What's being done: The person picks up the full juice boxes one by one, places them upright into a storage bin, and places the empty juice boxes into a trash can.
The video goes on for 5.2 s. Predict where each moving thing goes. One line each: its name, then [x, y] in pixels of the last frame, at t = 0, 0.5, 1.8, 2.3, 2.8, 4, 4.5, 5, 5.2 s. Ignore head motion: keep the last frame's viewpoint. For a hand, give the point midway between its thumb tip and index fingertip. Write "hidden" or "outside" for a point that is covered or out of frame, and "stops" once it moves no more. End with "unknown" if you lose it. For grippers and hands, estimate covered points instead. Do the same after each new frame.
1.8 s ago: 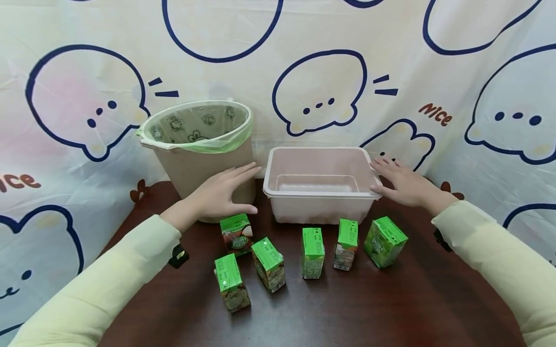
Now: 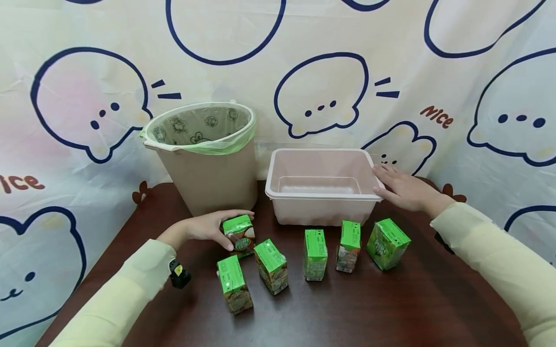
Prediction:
green and brown juice box: [240, 235] [241, 236] [245, 226] [249, 206] [265, 182] [327, 161] [335, 169] [343, 175] [346, 176]
left hand: [238, 230] [237, 233] [241, 222] [245, 200] [265, 171] [333, 146] [341, 155] [346, 167] [350, 171]

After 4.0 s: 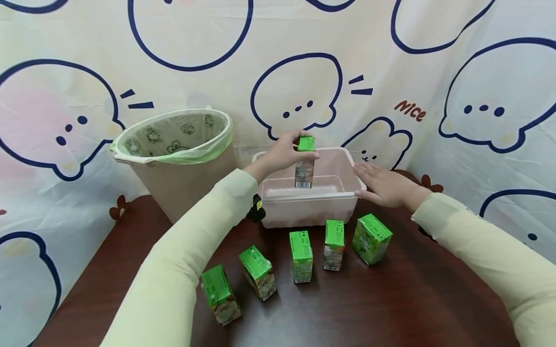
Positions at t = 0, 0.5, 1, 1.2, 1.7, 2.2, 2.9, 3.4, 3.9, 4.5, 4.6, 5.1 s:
green and brown juice box: [305, 162] [314, 169] [323, 174] [326, 175] [331, 179] [331, 180] [330, 182] stops
left hand: [310, 146] [320, 155] [325, 166] [330, 169] [335, 178] [334, 179] [331, 182] [331, 180] [324, 170] [296, 170] [291, 172] [257, 187]

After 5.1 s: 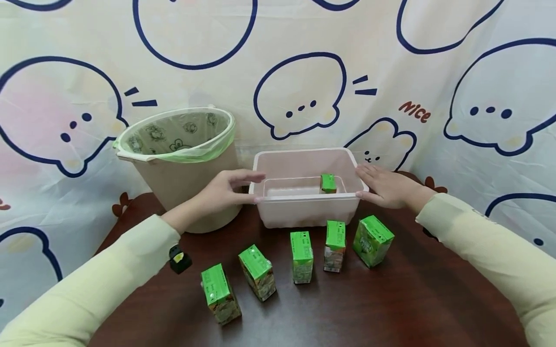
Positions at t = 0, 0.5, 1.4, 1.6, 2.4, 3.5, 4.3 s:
green and brown juice box: [221, 294] [221, 294] [221, 294] [221, 294] [221, 294] [211, 266] [226, 209]
left hand: [258, 187] [229, 223] [212, 275] [213, 282] [218, 286] [210, 256] [218, 192]

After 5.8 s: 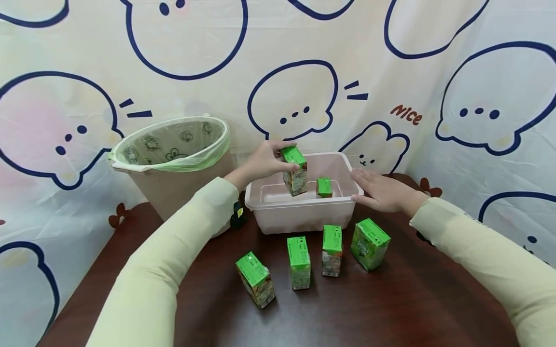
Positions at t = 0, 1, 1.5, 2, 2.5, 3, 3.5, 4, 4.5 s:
green and brown juice box: [294, 171] [304, 182] [306, 185] stops
left hand: [293, 156] [302, 172] [304, 179] [307, 181] [309, 186] [306, 192] [307, 189] [307, 187] [302, 184]

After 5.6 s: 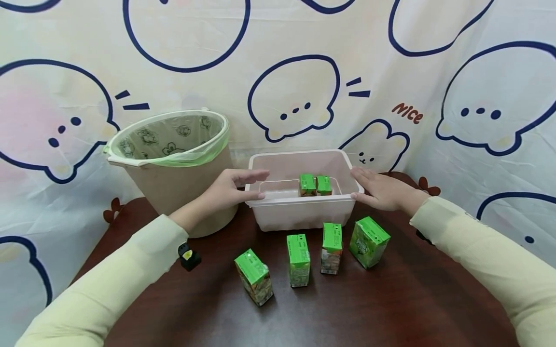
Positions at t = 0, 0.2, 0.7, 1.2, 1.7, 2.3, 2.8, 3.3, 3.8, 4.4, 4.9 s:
green and brown juice box: [254, 277] [254, 277] [254, 277] [254, 277] [254, 277] [255, 278] [255, 274] [255, 258] [256, 229] [264, 182] [275, 166]
left hand: [261, 184] [255, 191] [249, 225] [247, 252] [253, 268] [258, 267] [258, 263] [255, 244] [254, 212] [262, 160] [277, 145]

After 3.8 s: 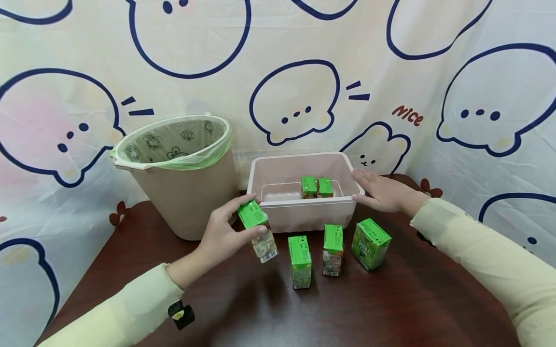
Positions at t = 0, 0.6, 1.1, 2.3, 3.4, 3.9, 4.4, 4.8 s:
green and brown juice box: [258, 230] [265, 184] [277, 169] [283, 178] [290, 185] stops
left hand: [255, 213] [263, 163] [277, 148] [286, 166] [293, 185] stops

